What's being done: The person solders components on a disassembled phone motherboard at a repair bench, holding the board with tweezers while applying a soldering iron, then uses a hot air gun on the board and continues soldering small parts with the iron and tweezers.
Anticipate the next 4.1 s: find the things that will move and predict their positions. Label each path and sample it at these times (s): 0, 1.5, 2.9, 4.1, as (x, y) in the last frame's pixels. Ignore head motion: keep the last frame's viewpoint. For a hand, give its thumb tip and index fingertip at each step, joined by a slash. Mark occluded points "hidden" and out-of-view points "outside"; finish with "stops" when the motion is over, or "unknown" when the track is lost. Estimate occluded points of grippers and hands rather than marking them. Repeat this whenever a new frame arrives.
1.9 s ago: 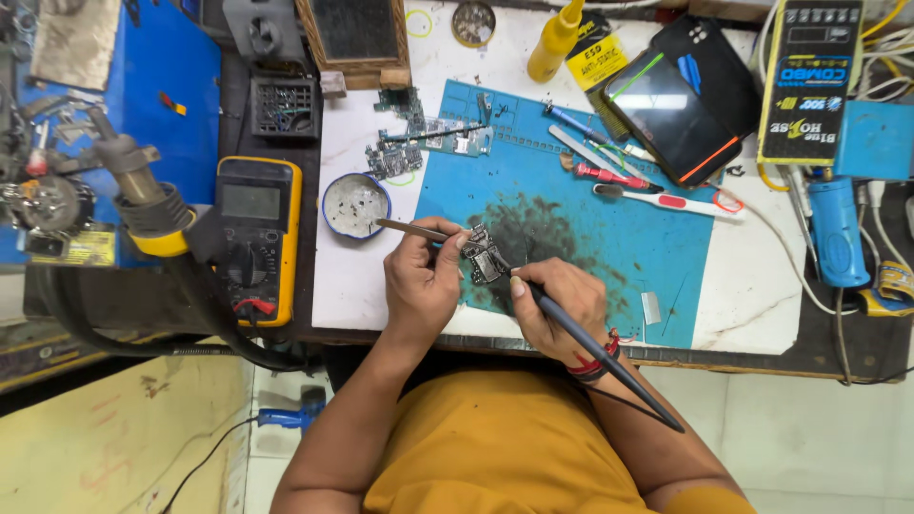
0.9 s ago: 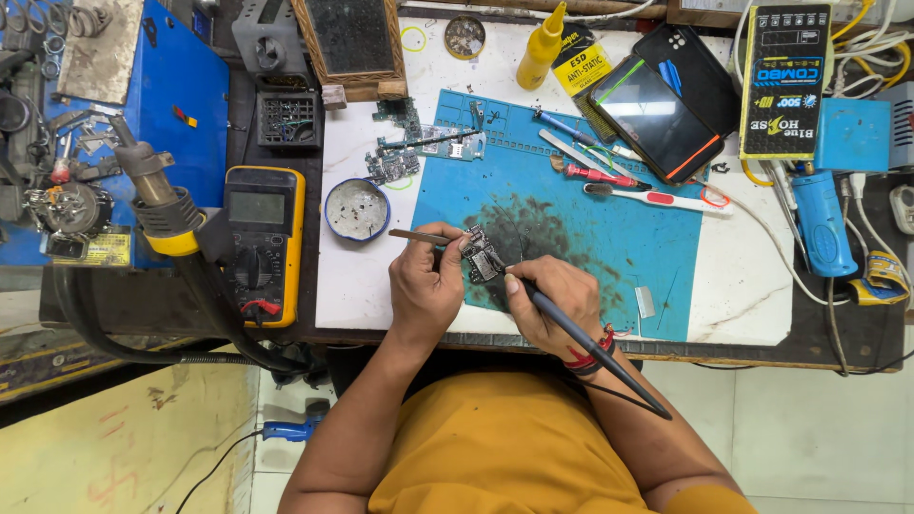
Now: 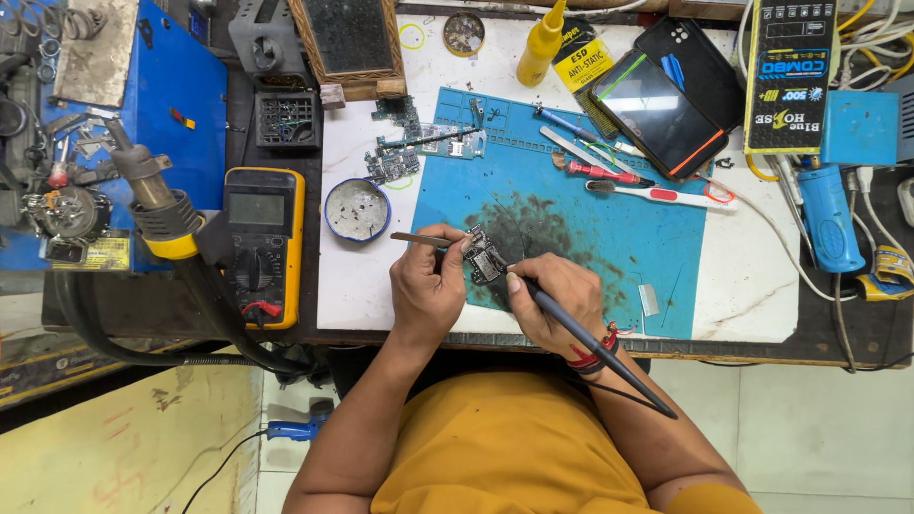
gray-handled soldering iron: (568, 324) (572, 313) (577, 304) (578, 305)
left hand: (464, 238)/(458, 237) (468, 227)/(462, 226) stops
right hand: (512, 275)/(516, 272) (517, 264)/(521, 262) (520, 258)/(526, 255) (522, 257)/(526, 254)

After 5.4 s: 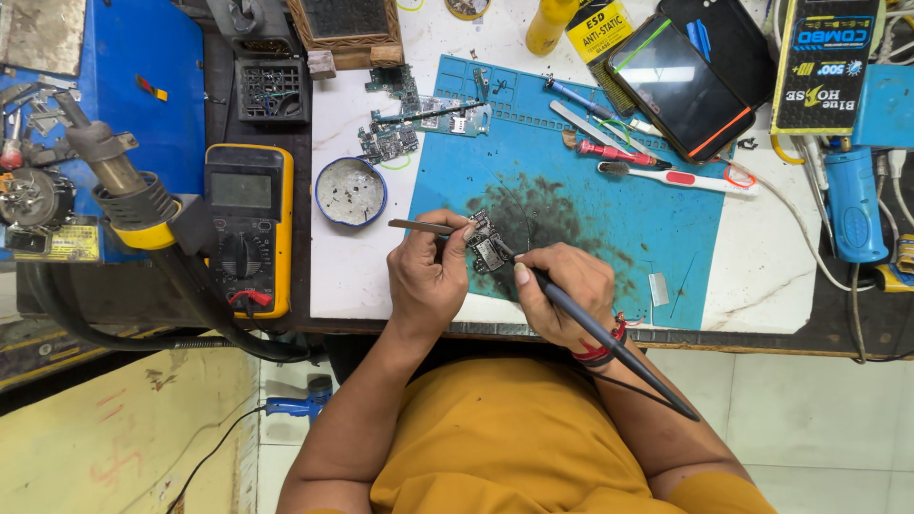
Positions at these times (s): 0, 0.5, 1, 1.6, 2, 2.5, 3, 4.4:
gray-handled soldering iron: (578, 316) (577, 315) (575, 317) (579, 316) (579, 316) (582, 314) (528, 285) (581, 316)
right hand: (521, 264)/(526, 262) (522, 264)/(525, 262) (520, 264)/(525, 262) (520, 265)/(525, 263) (521, 265)/(526, 263) (524, 265)/(526, 263) (490, 277)/(512, 225) (527, 268)/(537, 268)

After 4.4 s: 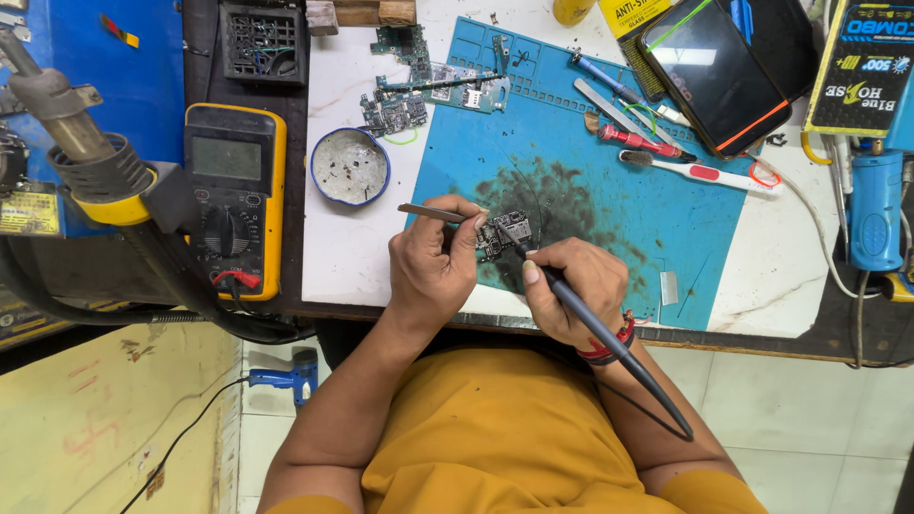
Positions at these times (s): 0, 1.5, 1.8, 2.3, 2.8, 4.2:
gray-handled soldering iron: (583, 313) (590, 312) (592, 314) (590, 313) (594, 315) (602, 313)

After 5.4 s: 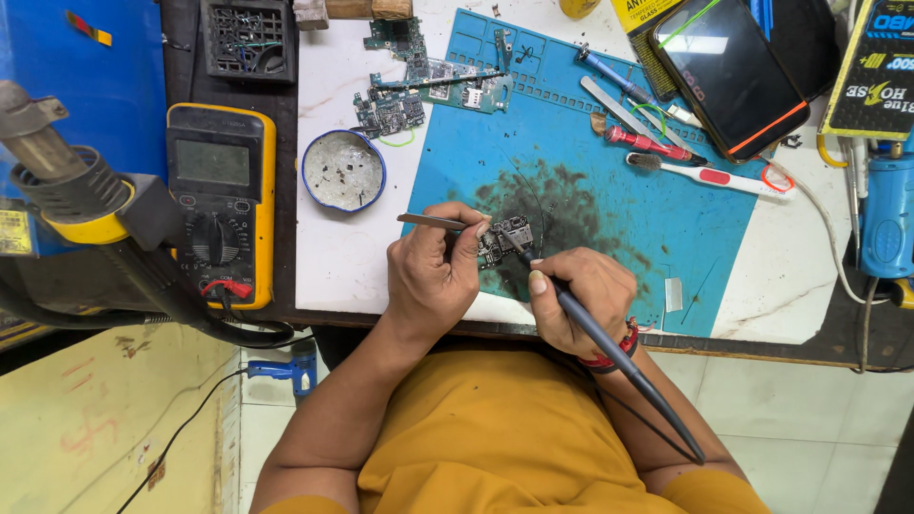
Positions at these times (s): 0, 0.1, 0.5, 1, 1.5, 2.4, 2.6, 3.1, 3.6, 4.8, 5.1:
gray-handled soldering iron: (591, 327) (590, 327) (591, 328) (592, 331) (591, 330) (548, 290) (553, 288) (605, 336) (595, 332) stops
right hand: (535, 269)/(545, 267) (538, 270)/(545, 267) (539, 268)/(547, 269) (539, 270)/(546, 268) (538, 272)/(545, 267) (525, 261)/(527, 235) (525, 256)/(539, 227) (541, 277)/(544, 268) (529, 275)/(535, 267) stops

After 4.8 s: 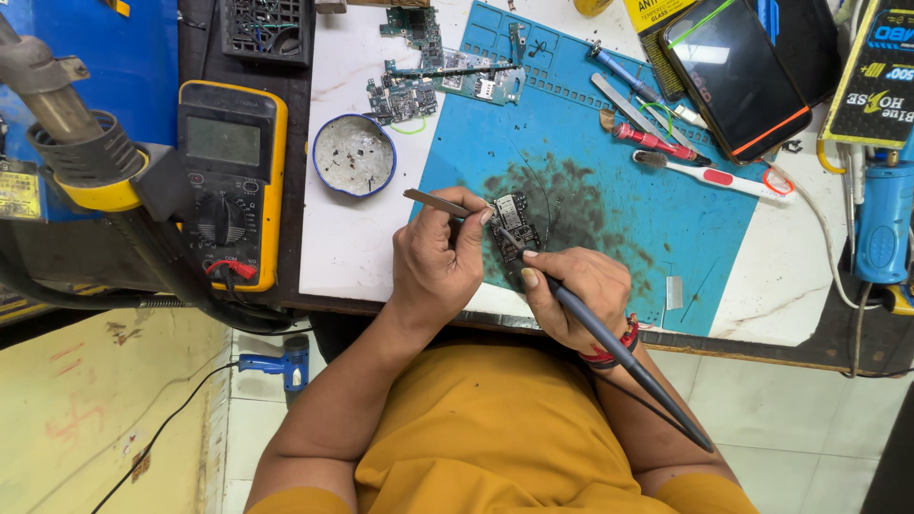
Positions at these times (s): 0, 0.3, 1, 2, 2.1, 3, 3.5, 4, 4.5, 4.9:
gray-handled soldering iron: (590, 321) (590, 321) (598, 325) (587, 319) (587, 320) (588, 321) (586, 320) (545, 276) (586, 312) (603, 325)
right hand: (526, 265)/(533, 257) (528, 266)/(534, 257) (534, 268)/(539, 260) (526, 264)/(533, 255) (525, 266)/(533, 256) (527, 267)/(534, 257) (530, 267)/(535, 257) (512, 258)/(529, 213) (547, 264)/(561, 241) (549, 268)/(555, 268)

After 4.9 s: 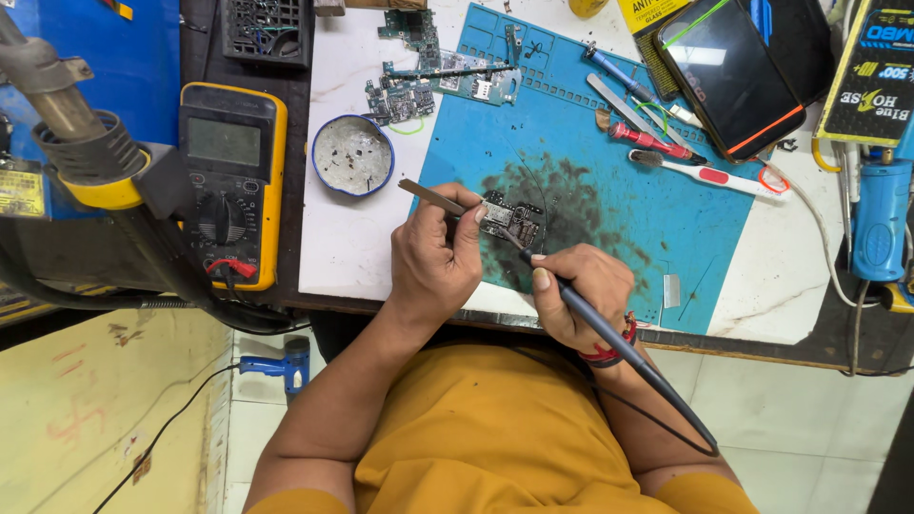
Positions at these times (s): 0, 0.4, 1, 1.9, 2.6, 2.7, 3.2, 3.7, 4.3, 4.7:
gray-handled soldering iron: (594, 320) (587, 318) (586, 318) (587, 321) (587, 321) (586, 321) (585, 323) (585, 322) (588, 323) (538, 277)
right hand: (540, 264)/(547, 264) (534, 266)/(542, 267) (534, 266)/(542, 267) (534, 267)/(543, 268) (535, 269)/(543, 269) (534, 268)/(542, 269) (533, 268)/(541, 268) (535, 266)/(541, 268) (538, 269)/(542, 268) (523, 253)/(521, 221)

